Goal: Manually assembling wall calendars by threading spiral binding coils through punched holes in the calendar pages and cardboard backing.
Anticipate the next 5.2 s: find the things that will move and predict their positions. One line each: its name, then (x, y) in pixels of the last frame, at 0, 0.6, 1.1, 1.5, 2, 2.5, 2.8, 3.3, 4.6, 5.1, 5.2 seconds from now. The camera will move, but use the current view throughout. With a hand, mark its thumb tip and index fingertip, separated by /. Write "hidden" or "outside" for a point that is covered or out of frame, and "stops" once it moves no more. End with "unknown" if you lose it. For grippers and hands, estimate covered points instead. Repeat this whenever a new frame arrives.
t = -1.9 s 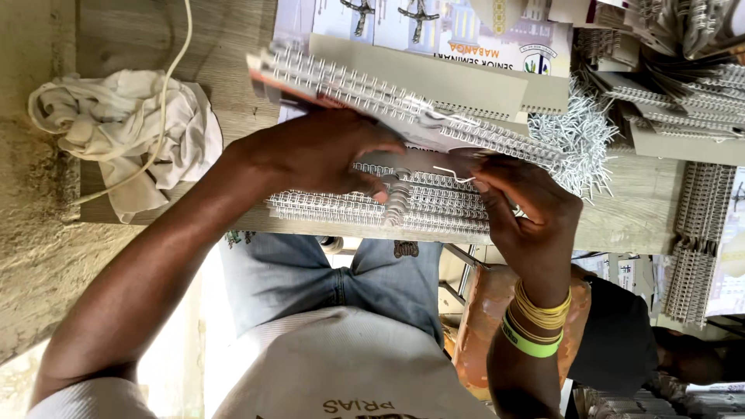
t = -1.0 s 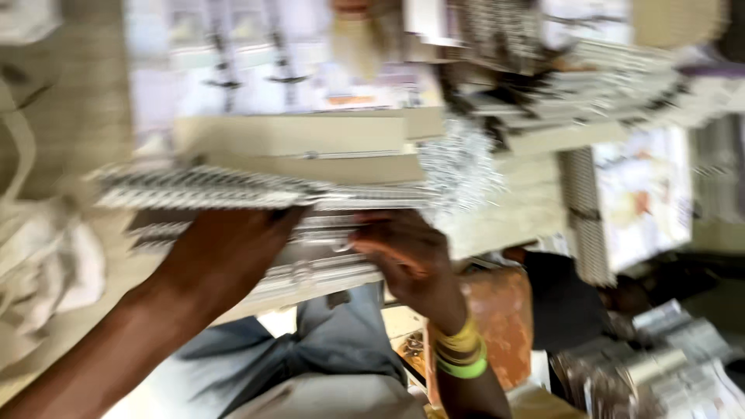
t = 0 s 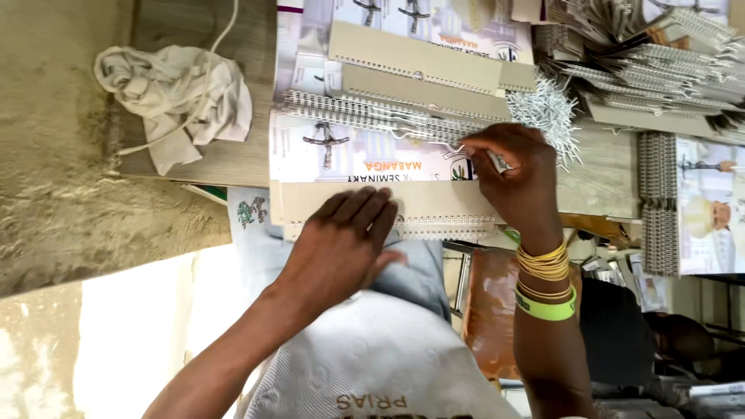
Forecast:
white wire hanger hook: (456, 150) (462, 190) (424, 209) (421, 211) (425, 206) (399, 205) (391, 202) (426, 203) (425, 207) (430, 199) (430, 203)
left hand: (399, 256)/(392, 203) (367, 211)/(375, 199) (382, 206)/(375, 210) (383, 204)/(380, 209) (382, 205)/(379, 209) (357, 198)/(360, 196) (358, 190)/(360, 196) (389, 192)/(411, 201) (407, 196)/(400, 203) (431, 200)/(409, 197) (425, 200)/(409, 200)
right hand: (466, 155)/(458, 144) (490, 183)/(479, 190) (445, 208)/(443, 210) (450, 208)/(444, 211) (446, 207)/(447, 211) (416, 207)/(420, 210) (400, 211)/(417, 201) (445, 189)/(433, 202) (433, 195)/(434, 203) (444, 190)/(441, 197) (444, 191)/(441, 200)

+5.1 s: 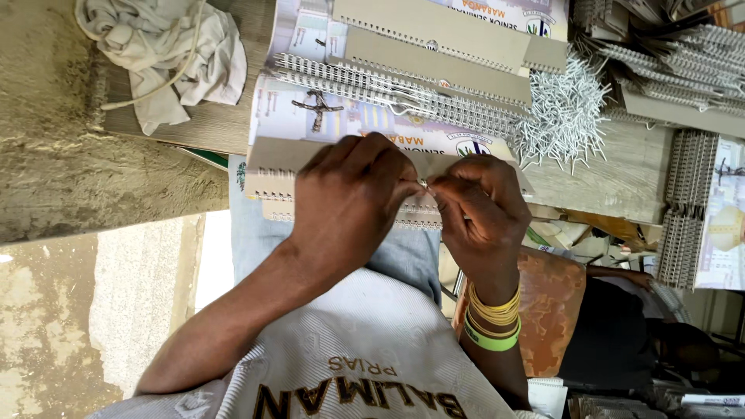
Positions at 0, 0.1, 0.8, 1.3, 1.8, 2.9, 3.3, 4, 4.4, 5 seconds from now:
spiral calendar with cardboard header: (390, 166) (389, 170) (406, 161) (402, 165) (397, 166) (395, 155) (395, 154) (392, 146) stops
spiral calendar with cardboard header: (407, 209) (407, 209) (407, 209) (407, 209) (407, 209) (390, 196) (378, 195) (374, 192) (396, 180) (400, 172)
white wire hanger hook: (424, 184) (423, 188) (414, 170) (417, 176) (412, 178) (410, 165) (412, 163) (412, 155) (411, 154) (415, 146)
white wire hanger hook: hidden hidden hidden hidden hidden (411, 194) (385, 192) (377, 192) (397, 198) (401, 195)
left hand: (425, 185)/(400, 180) (419, 185)/(401, 183) (416, 220)/(411, 187) (399, 209)/(398, 187) (386, 202)/(378, 195) (351, 179)/(354, 192) (332, 179)/(334, 180) (332, 179)/(342, 177) (377, 180)/(380, 191) (386, 174)/(381, 187)
right hand: (440, 175)/(436, 184) (440, 177)/(435, 187) (535, 177)/(537, 199) (561, 151)/(566, 158) (591, 133)/(583, 136) (425, 201)/(428, 197) (398, 196)/(398, 197) (379, 199)/(398, 187) (404, 183)/(407, 194) (408, 180)/(411, 189)

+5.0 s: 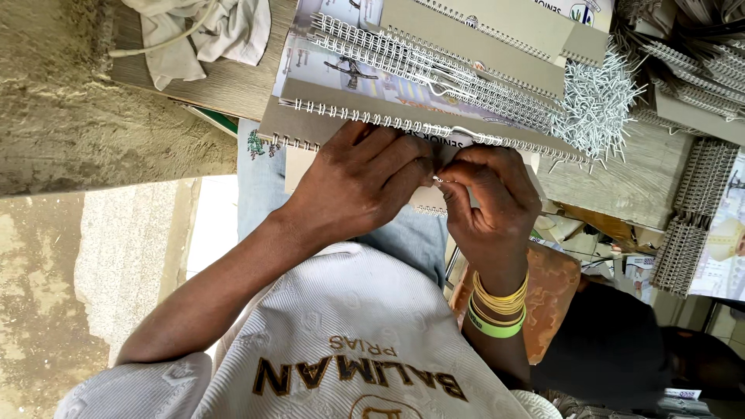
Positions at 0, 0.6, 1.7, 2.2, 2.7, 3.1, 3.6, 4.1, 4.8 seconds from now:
spiral calendar with cardboard header: (436, 121) (440, 120) (436, 118) (457, 132) (431, 136) (422, 135) (432, 135) (429, 124) (436, 124)
spiral calendar with cardboard header: (431, 154) (434, 148) (433, 139) (429, 154) (413, 156) (407, 158) (419, 155) (418, 144) (432, 140)
white wire hanger hook: (461, 129) (461, 128) (458, 129) (471, 139) (438, 152) (435, 150) (449, 148) (457, 140) (454, 134)
white wire hanger hook: (436, 179) (437, 180) hidden (453, 178) (429, 160) (426, 161) (440, 160) (435, 156) (430, 149)
white wire hanger hook: hidden hidden hidden hidden hidden hidden hidden (699, 153) (458, 176)
left hand: (427, 157)/(417, 169) (420, 149)/(417, 167) (399, 171)/(427, 189) (450, 169)/(441, 185) (434, 169)/(435, 171) (415, 164)/(391, 185) (419, 164)/(413, 169) (407, 151)/(409, 160) (385, 185)/(400, 174)
right hand: (445, 164)/(446, 174) (447, 165)/(442, 173) (459, 167)/(455, 179) (469, 172)/(459, 179) (630, 111)/(659, 96) (603, 83)/(618, 80) (609, 91)/(597, 91) (685, 156)/(697, 166) (484, 182)/(479, 180)

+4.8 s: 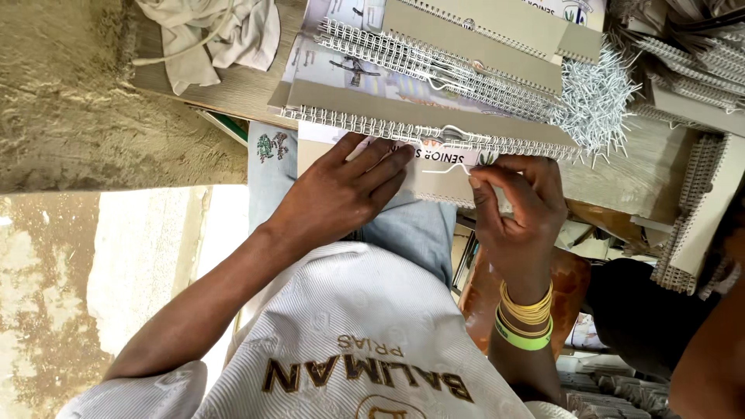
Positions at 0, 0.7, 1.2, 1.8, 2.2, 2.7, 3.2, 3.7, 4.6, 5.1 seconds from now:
spiral calendar with cardboard header: (433, 120) (430, 127) (424, 137) (424, 138) (423, 136) (426, 133) (425, 126) (428, 121) (430, 120) (401, 138)
spiral calendar with cardboard header: (431, 137) (428, 147) (421, 160) (421, 160) (420, 157) (421, 156) (425, 149) (427, 141) (429, 140) (390, 166)
spiral calendar with cardboard header: (421, 180) (421, 180) (415, 185) (411, 184) (408, 181) (411, 180) (420, 172) (422, 169) (424, 167) (395, 185)
white wire hanger hook: (451, 129) (446, 139) (439, 150) (439, 151) (438, 149) (441, 147) (442, 140) (448, 134) (447, 135) (413, 157)
white wire hanger hook: (428, 144) (424, 160) (417, 171) (418, 171) (417, 169) (420, 168) (427, 164) (435, 154) (437, 150) (396, 174)
white wire hanger hook: (456, 168) (465, 183) (435, 194) (436, 192) (426, 188) (420, 191) (444, 194) (453, 194) (419, 197) (405, 199)
left hand: (387, 180)/(401, 169) (398, 205)/(407, 181) (394, 191)/(399, 184) (380, 180)/(386, 174) (384, 180)/(386, 173) (387, 179)/(390, 178) (435, 206)/(435, 196) (439, 181)/(442, 175) (463, 182)/(448, 190) (404, 198)/(415, 190)
right hand: (481, 173)/(476, 171) (484, 183)/(483, 183) (461, 199)/(455, 201) (462, 195)/(454, 196) (451, 194)/(446, 196) (441, 196)/(437, 199) (453, 183)/(452, 187) (462, 182)/(456, 185) (467, 177)/(465, 189) (725, 243)/(669, 217)

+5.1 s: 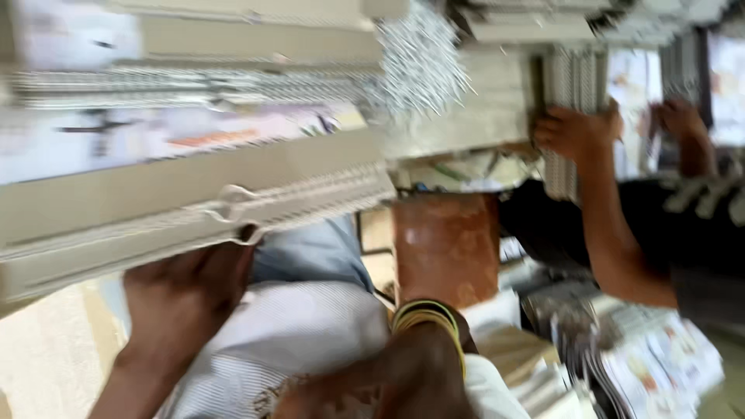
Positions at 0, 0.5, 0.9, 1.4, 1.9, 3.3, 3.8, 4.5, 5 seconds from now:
spiral calendar with cardboard header: (209, 177) (229, 175) (230, 168) (222, 136) (225, 144) (200, 168) (201, 156) (192, 149) (227, 167)
spiral calendar with cardboard header: (212, 212) (229, 209) (231, 203) (231, 157) (235, 166) (210, 190) (213, 177) (203, 168) (231, 196)
spiral calendar with cardboard header: (227, 230) (241, 227) (244, 224) (247, 180) (253, 182) (228, 206) (230, 192) (224, 180) (242, 220)
spiral calendar with cardboard header: hidden hidden hidden (263, 212) (253, 217) (240, 230) (241, 218) (236, 207) (245, 232)
white wire hanger hook: (235, 191) (249, 186) (252, 184) (255, 140) (251, 148) (228, 174) (231, 161) (220, 154) (253, 174)
white wire hanger hook: (223, 218) (238, 216) (242, 213) (253, 166) (251, 172) (229, 197) (232, 184) (221, 175) (245, 202)
white wire hanger hook: (248, 239) (260, 240) (262, 236) (278, 191) (275, 192) (254, 216) (257, 203) (253, 188) (264, 215)
white wire hanger hook: hidden hidden hidden hidden (298, 193) (266, 240) (270, 227) (279, 219) (269, 206)
left hand: (247, 238)/(254, 225) (261, 230)/(250, 219) (234, 225)/(230, 208) (214, 212)/(233, 194) (232, 239)/(241, 226) (215, 259)/(239, 243) (237, 231)/(250, 221) (241, 223)/(257, 220) (220, 247)/(235, 242)
right hand: (560, 153)/(513, 144) (452, 136)/(455, 127) (432, 118)/(431, 126) (325, 200)/(308, 208) (327, 184)/(325, 189) (280, 211)/(279, 221) (275, 210)/(278, 217) (270, 202)/(280, 205) (367, 221)/(377, 216)

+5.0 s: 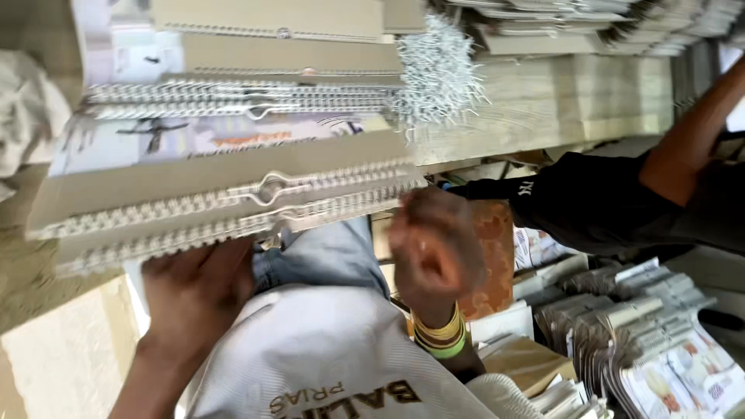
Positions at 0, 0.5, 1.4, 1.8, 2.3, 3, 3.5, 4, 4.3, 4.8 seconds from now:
spiral calendar with cardboard header: (250, 169) (252, 152) (251, 105) (247, 145) (251, 158) (231, 153) (228, 148) stops
spiral calendar with cardboard header: (253, 196) (255, 173) (254, 114) (257, 164) (259, 177) (238, 170) (235, 161) (234, 153) stops
spiral calendar with cardboard header: (262, 219) (264, 193) (264, 123) (276, 184) (277, 199) (255, 188) (252, 177) (250, 168) stops
spiral calendar with cardboard header: (265, 229) (267, 202) (265, 129) (273, 194) (274, 207) (256, 197) (254, 184) (255, 174) stops
spiral calendar with cardboard header: hidden (299, 211) (273, 210) (269, 217) (267, 224) (247, 214) (261, 199) (262, 193) stops
white wire hanger hook: (274, 176) (275, 155) (272, 153) (270, 152) (273, 165) (252, 159) (250, 152) (249, 143) stops
white wire hanger hook: (265, 201) (265, 179) (268, 175) (270, 173) (273, 187) (253, 177) (250, 167) (250, 157) stops
white wire hanger hook: (283, 214) (284, 184) (286, 178) (286, 175) (287, 190) (270, 180) (269, 169) (270, 159) stops
white wire hanger hook: (289, 204) (282, 197) (279, 195) (278, 194) (280, 209) (271, 197) (270, 187) (272, 176) stops
white wire hanger hook: hidden hidden (323, 203) (316, 205) (279, 225) (270, 221) (284, 216) stops
left hand: (242, 243)/(256, 239) (265, 203)/(257, 237) (259, 211)/(270, 166) (238, 236)/(244, 229) (236, 232)/(229, 245) (205, 227)/(215, 221) (273, 232)/(284, 238) (272, 215)/(270, 220) (273, 212)/(265, 218) (277, 213)/(272, 208)
right hand: (380, 218)/(389, 214) (414, 143)/(413, 143) (353, 190)/(341, 197) (347, 190)/(335, 197) (306, 220)/(300, 226) (284, 224)/(302, 206) (296, 197)/(303, 208) (301, 196)/(308, 199) (291, 204)/(301, 204) (289, 205)/(302, 207)

